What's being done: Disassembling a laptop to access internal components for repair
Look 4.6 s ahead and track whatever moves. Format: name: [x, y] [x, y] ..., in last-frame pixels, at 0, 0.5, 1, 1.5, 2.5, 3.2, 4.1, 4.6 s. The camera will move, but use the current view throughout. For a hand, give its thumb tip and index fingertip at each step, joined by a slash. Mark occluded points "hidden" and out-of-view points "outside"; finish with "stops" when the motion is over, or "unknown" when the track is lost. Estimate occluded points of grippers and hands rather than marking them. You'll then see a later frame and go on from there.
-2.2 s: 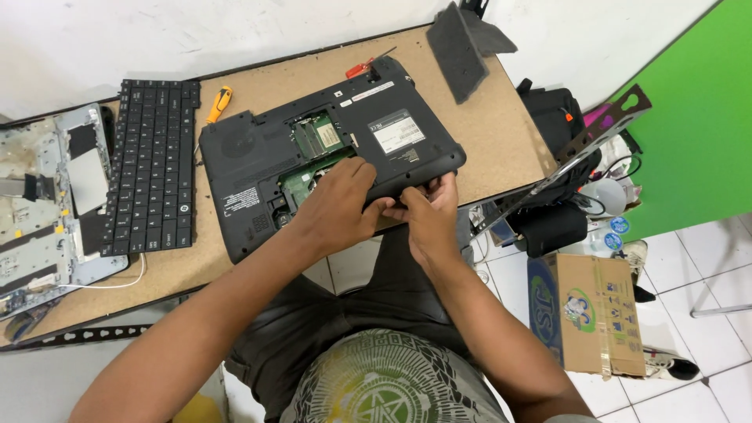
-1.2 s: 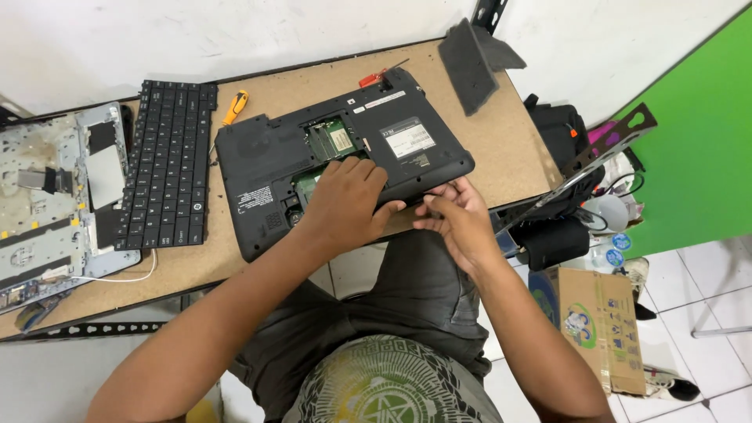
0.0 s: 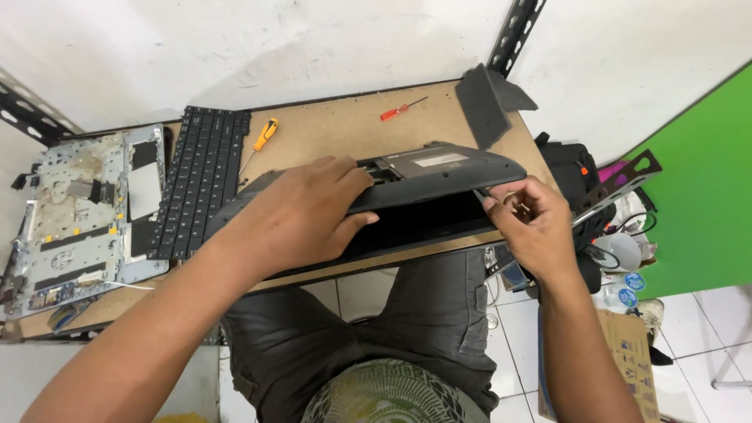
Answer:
black laptop: [378, 190] [375, 192] [375, 195] [367, 189] [363, 189] [361, 193] [356, 194] [353, 193]
small metal pry tool: [517, 207] [502, 215] [488, 221] [476, 227] hidden [445, 184] [442, 184] [439, 184]
left hand: [371, 221]/[364, 189] [394, 241]/[380, 208] [398, 244]/[379, 212] [384, 160]/[359, 135] [418, 155]/[387, 140] [422, 169]/[388, 169] [417, 164]/[386, 166] [417, 164]/[386, 168]
right hand: [491, 201]/[496, 189] [485, 207]/[491, 204] [457, 218]/[467, 211] [458, 221]/[460, 216] [489, 172]/[485, 178] [447, 176]/[435, 180] [435, 172]/[427, 179] [437, 170]/[423, 178]

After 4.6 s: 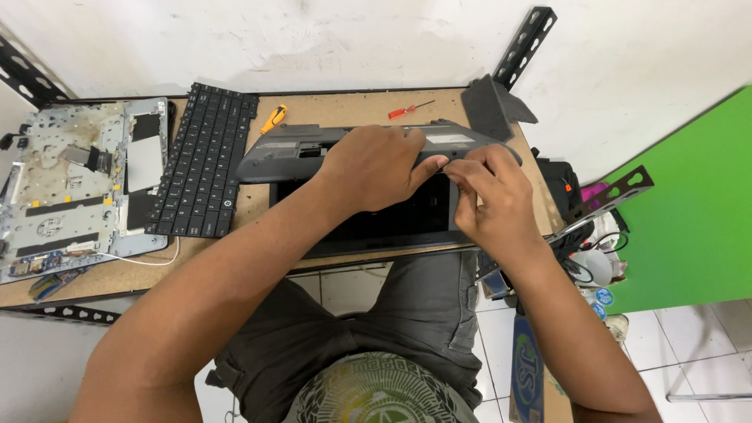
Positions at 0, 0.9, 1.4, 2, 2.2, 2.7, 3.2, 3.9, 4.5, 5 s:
black laptop: [374, 181] [375, 180] [371, 179] [371, 179] [371, 179] [371, 179] [371, 174] [365, 174] [351, 176] [342, 173]
small metal pry tool: [461, 177] [455, 177] [457, 177] [458, 178] [457, 173] [461, 169] [465, 166] [455, 168] [447, 169] [412, 168]
left hand: [442, 156]/[405, 160] [433, 146]/[406, 159] [433, 149]/[407, 158] [442, 167]/[407, 163] [439, 165]/[407, 163] [440, 160]/[410, 161] [441, 159]/[409, 158] [427, 159]/[396, 158] [404, 149]/[374, 158] [402, 153]/[375, 160]
right hand: [459, 164]/[446, 171] [446, 166]/[443, 175] [465, 163]/[445, 176] [479, 176]/[453, 176] [479, 178]/[453, 177] [471, 179]/[460, 178] [473, 161]/[470, 179] [511, 189]/[521, 169] [462, 169]/[437, 173] [429, 163]/[406, 173]

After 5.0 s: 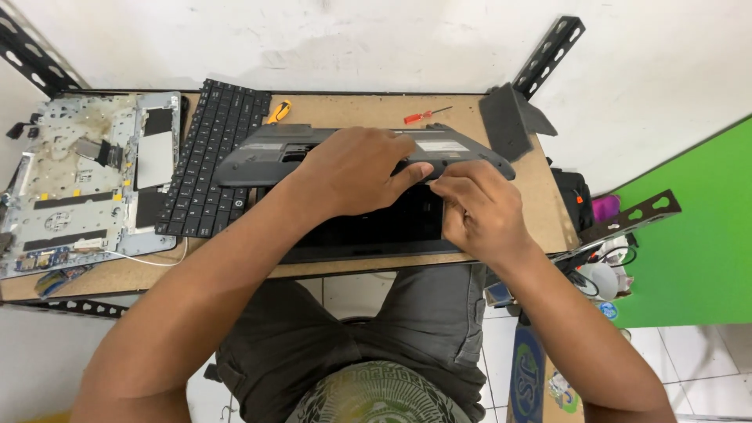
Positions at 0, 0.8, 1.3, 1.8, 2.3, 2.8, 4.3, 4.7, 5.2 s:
black laptop: [362, 184] [364, 188] [365, 185] [366, 182] [366, 182] [372, 176] [380, 178] [384, 179] [388, 180]
left hand: [427, 168]/[395, 172] [425, 186]/[397, 178] [425, 188]/[397, 183] [425, 187]/[397, 184] [428, 186]/[402, 184] [427, 185]/[395, 179] [429, 172]/[405, 181] [427, 181]/[408, 179] [423, 200]/[437, 139]
right hand: [454, 180]/[429, 189] [451, 181]/[441, 197] [439, 178]/[441, 195] [437, 180]/[441, 196] [441, 183]/[445, 200] [441, 210]/[437, 201] [448, 186]/[453, 166] [441, 193]/[459, 160] [442, 196]/[463, 166]

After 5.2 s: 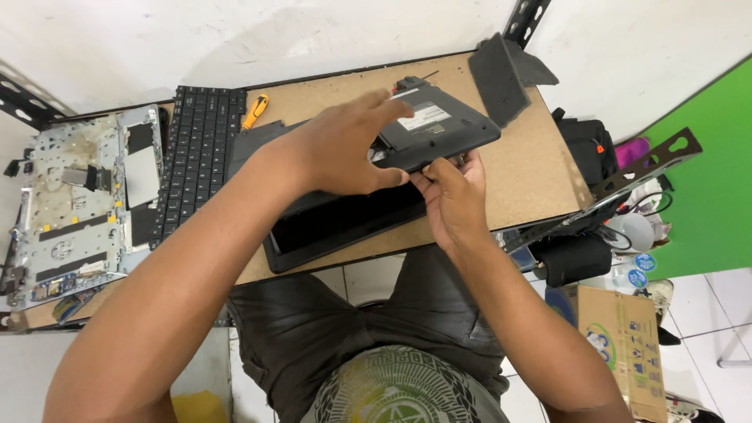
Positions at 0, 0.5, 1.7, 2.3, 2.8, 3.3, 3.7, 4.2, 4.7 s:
small metal pry tool: hidden hidden hidden hidden hidden [374, 203] [346, 221] hidden hidden
left hand: [398, 182]/[407, 111] [416, 175]/[435, 124] [316, 217]/[330, 178] [320, 204]/[332, 182] [316, 205]/[327, 182] [312, 195]/[323, 177] [324, 199]/[332, 183] [323, 197]/[332, 180] [309, 220]/[302, 175]
right hand: [423, 172]/[443, 136] [421, 177]/[447, 136] [406, 184]/[437, 139] [380, 192]/[393, 160] [378, 192]/[391, 156] [373, 182]/[386, 151] [344, 203]/[354, 170] [346, 201]/[356, 162] [350, 212]/[359, 179]

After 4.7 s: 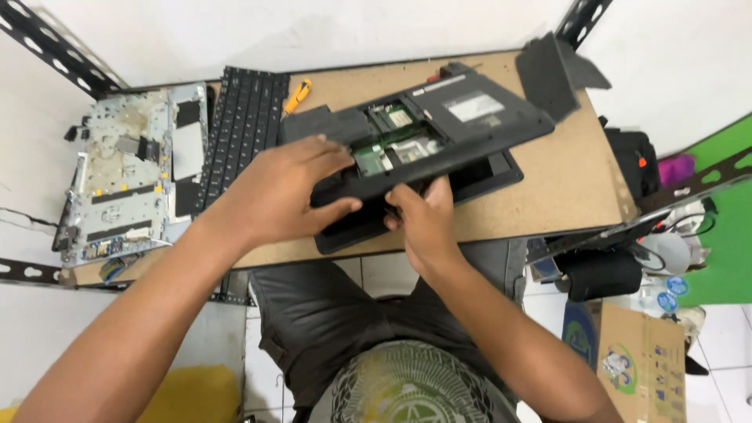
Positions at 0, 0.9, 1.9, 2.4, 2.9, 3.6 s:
left hand: [354, 206]/[350, 161] [322, 245]/[326, 175] [318, 250]/[324, 179] [319, 254]/[315, 176] [319, 248]/[316, 177] [329, 242]/[327, 173]
right hand: [390, 202]/[401, 171] [395, 225]/[409, 186] [397, 229]/[405, 195] [401, 228]/[408, 197] [389, 225]/[403, 188] [382, 219]/[406, 175]

